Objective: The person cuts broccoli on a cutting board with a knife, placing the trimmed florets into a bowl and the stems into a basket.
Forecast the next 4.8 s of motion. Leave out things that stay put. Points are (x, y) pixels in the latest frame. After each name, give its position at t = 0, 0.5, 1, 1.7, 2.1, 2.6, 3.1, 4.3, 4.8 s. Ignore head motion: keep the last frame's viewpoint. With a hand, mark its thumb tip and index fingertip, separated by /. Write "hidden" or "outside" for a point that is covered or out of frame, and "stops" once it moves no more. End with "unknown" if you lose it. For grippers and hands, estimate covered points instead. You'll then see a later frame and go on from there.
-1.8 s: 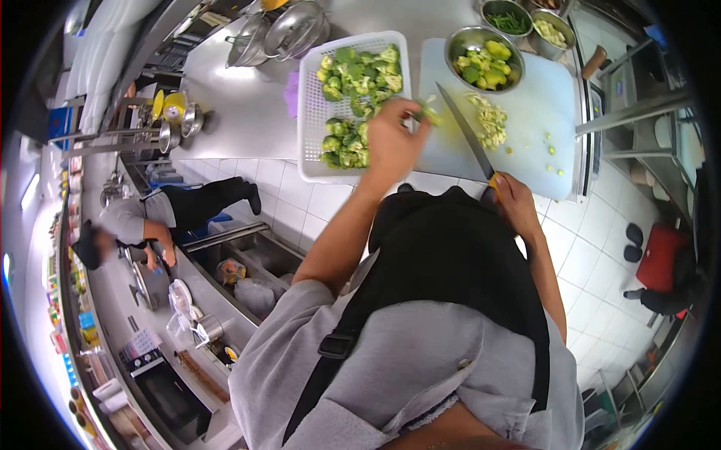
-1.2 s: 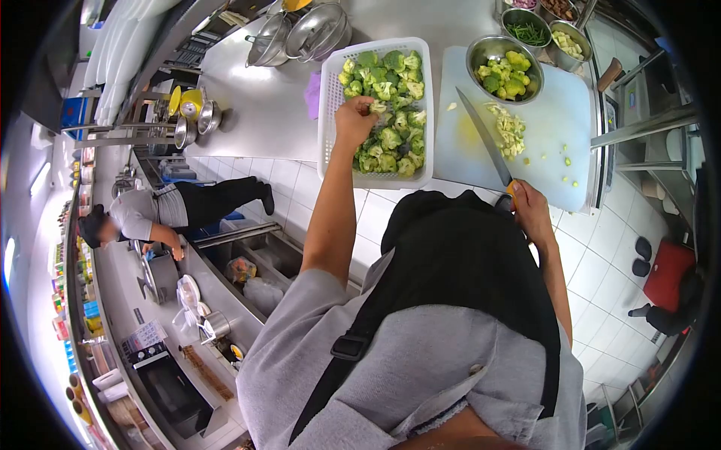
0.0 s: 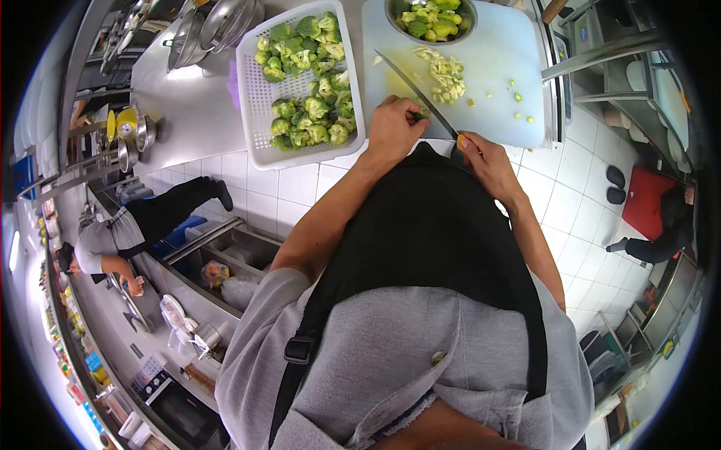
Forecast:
kitchen knife with orange handle: (426, 102) (425, 91) (425, 89) (423, 87) (424, 86) (423, 85) (423, 85) (419, 86) (427, 90)
broccoli floret: (419, 114) (335, 67) hidden hidden hidden hidden hidden hidden hidden
broccoli floret: hidden hidden hidden hidden hidden hidden hidden (287, 108) (255, 110)
left hand: (426, 121)/(416, 111) (343, 73)/(333, 66) (297, 76)/(286, 67) (267, 65)/(265, 58) (294, 74)/(283, 71) (273, 77)/(277, 76) (285, 76)/(272, 71) (286, 112)/(283, 107) (244, 107)/(251, 98)
right hand: (463, 138)/(460, 141) (461, 125)/(455, 129) stops

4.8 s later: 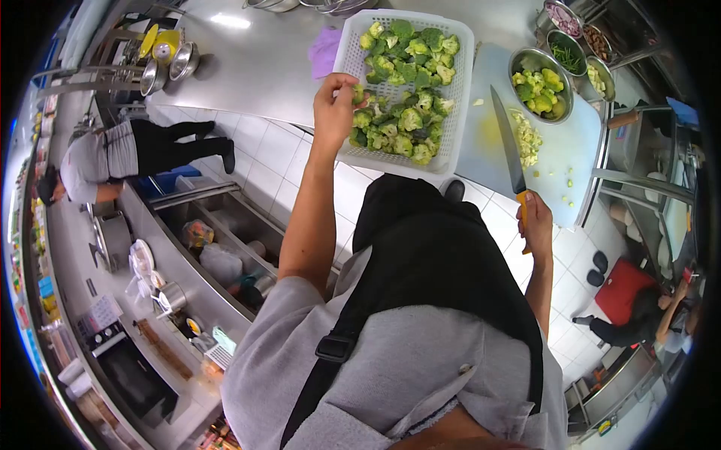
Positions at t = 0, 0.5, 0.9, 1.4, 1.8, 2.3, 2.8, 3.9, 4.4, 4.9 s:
broccoli floret: (357, 94) (386, 82) (497, 164) (488, 157) (497, 160) hidden hidden hidden hidden hidden
broccoli floret: hidden hidden hidden hidden hidden (425, 75) (514, 155) (501, 159) (490, 120) hidden
left hand: (347, 86)/(357, 80) (389, 87)/(386, 74) (503, 171)/(497, 154) (499, 159)/(490, 151) (505, 164)/(499, 154) (420, 78)/(424, 60) (511, 161)/(517, 140) (501, 168)/(500, 157) (493, 129)/(489, 118) (421, 121)/(406, 106)
right hand: (529, 194)/(518, 194) (539, 192)/(528, 194) (539, 200)/(531, 199) (535, 209)/(527, 204) (528, 197)/(520, 199) (537, 195)/(528, 193) (540, 195)/(532, 198) (535, 200)/(527, 204) (535, 193)/(525, 192) (539, 195)/(528, 197)

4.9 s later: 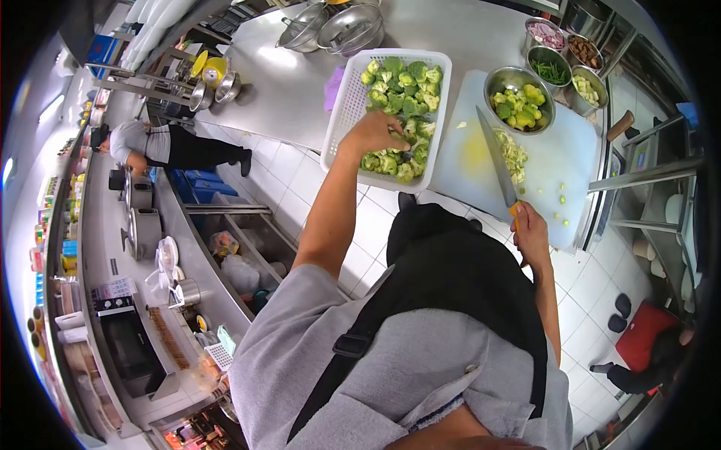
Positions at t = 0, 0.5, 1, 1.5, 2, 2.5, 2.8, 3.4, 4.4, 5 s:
broccoli floret: hidden (458, 140) (483, 171) (486, 169) (489, 172) (463, 142) (377, 73) hidden hidden hidden
broccoli floret: hidden hidden hidden hidden hidden hidden hidden (393, 118) (481, 169) (482, 168)
left hand: (404, 142)/(393, 130) (445, 135)/(457, 130) (480, 169)/(475, 169) (487, 167)/(478, 169) (492, 174)/(481, 172) (450, 141)/(448, 132) (378, 80)/(368, 71) (387, 121)/(387, 111) (483, 176)/(482, 165) (486, 176)/(483, 166)
right hand: (520, 207)/(512, 212) (521, 204)/(515, 207) (520, 212)/(515, 212) (521, 224)/(517, 218) (518, 220)/(515, 217) (514, 201)/(508, 208) (513, 202)/(505, 205) (514, 201)/(507, 206) (512, 207)/(508, 206) (505, 191)/(501, 198)

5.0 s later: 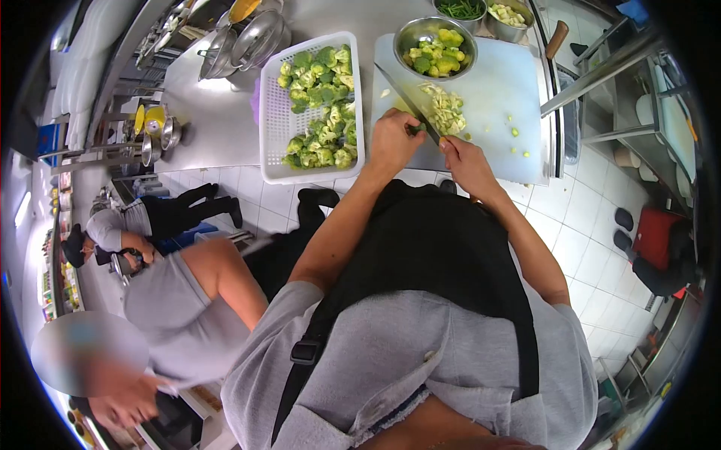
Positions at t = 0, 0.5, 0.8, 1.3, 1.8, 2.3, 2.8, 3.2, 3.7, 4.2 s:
kitchen knife with orange handle: (417, 111) (413, 107) (413, 106) (412, 105) (417, 108) (423, 116) (429, 122) (431, 123) (431, 127) (427, 116)
broccoli floret: hidden hidden hidden (328, 109) (383, 115) (414, 138) (418, 130) (419, 129) (420, 126) (414, 132)
left hand: (422, 134)/(415, 126) (290, 82)/(282, 78) (315, 100)/(308, 98) (334, 118)/(324, 104) (389, 128)/(385, 103) (416, 148)/(410, 127) (414, 133)/(411, 125) (418, 131)/(413, 125) (417, 126)/(413, 121) (414, 135)/(408, 132)
right hand: (445, 143)/(446, 151) (445, 136)/(443, 144) (445, 136)/(443, 142) (444, 134)/(443, 140) (448, 135)/(446, 141) (456, 147)/(455, 154) (464, 160)/(462, 161) (466, 163)/(464, 163) (465, 166)/(463, 165) (459, 152)/(458, 161)

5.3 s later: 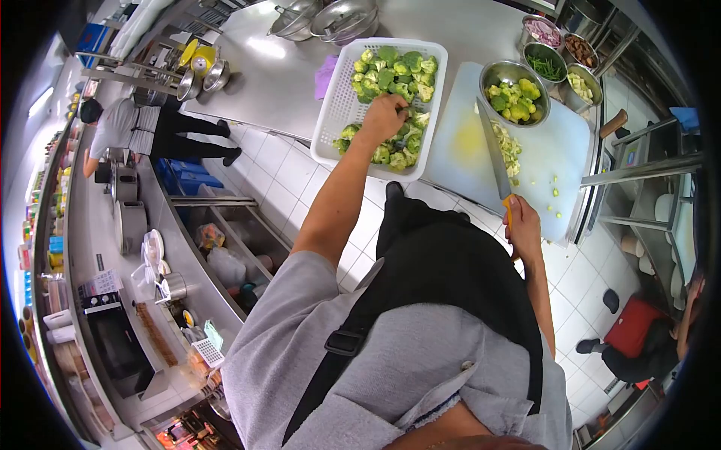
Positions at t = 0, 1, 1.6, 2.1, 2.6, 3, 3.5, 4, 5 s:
kitchen knife with orange handle: (496, 155) (489, 169) (491, 175) (493, 181) (496, 170) (489, 178) (490, 177) (487, 170) (493, 160)
broccoli floret: (403, 112) (478, 157) (470, 155) (470, 153) (477, 169) (475, 169) (474, 168) (474, 169) hidden
left hand: (404, 113)/(403, 105) (468, 151)/(473, 149) (463, 149)/(459, 149) (464, 151)/(461, 148) (476, 179)/(472, 167) (474, 180)/(472, 169) (475, 179)/(474, 170) (475, 179)/(472, 168) (362, 76)/(361, 70)
right hand: (513, 198)/(504, 204) (509, 210)/(506, 205) (515, 230)/(513, 219) (515, 235)/(516, 220) (516, 221)/(511, 213) (512, 223)/(508, 216) (512, 223)/(508, 216) (508, 210)/(502, 207) (514, 205)/(505, 205)

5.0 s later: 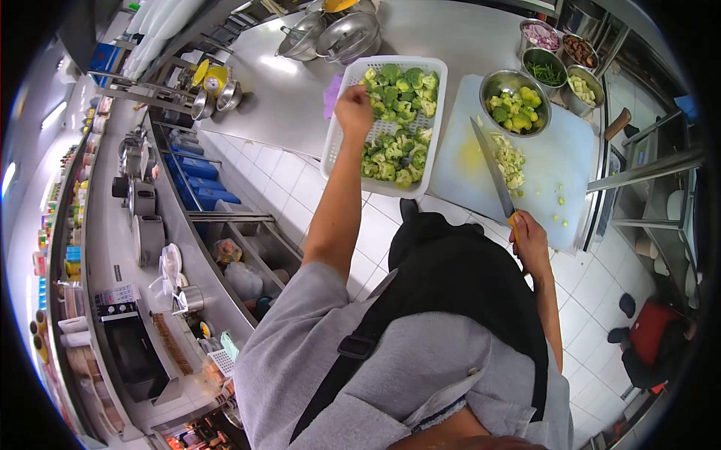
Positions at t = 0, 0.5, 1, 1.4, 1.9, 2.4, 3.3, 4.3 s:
kitchen knife with orange handle: (496, 172) (494, 171) (494, 173) (498, 183) (498, 181) (504, 180) (501, 186) (509, 203)
broccoli floret: hidden (410, 123) (477, 174) (481, 184) (477, 177) (474, 172) (474, 172) (472, 165)
left hand: (366, 95)/(364, 89) (412, 139)/(414, 118) (473, 186)/(479, 164) (477, 194)/(478, 174) (475, 184)/(478, 170) (478, 184)/(476, 162) (472, 179)/(471, 159) (472, 171)/(467, 161)
right hand: (517, 216)/(510, 216) (518, 216)/(511, 216) (517, 217)/(512, 216) (520, 224)/(514, 220) (518, 227)/(515, 220) (520, 229)/(518, 218) (518, 234)/(516, 223) (533, 254)/(531, 245)

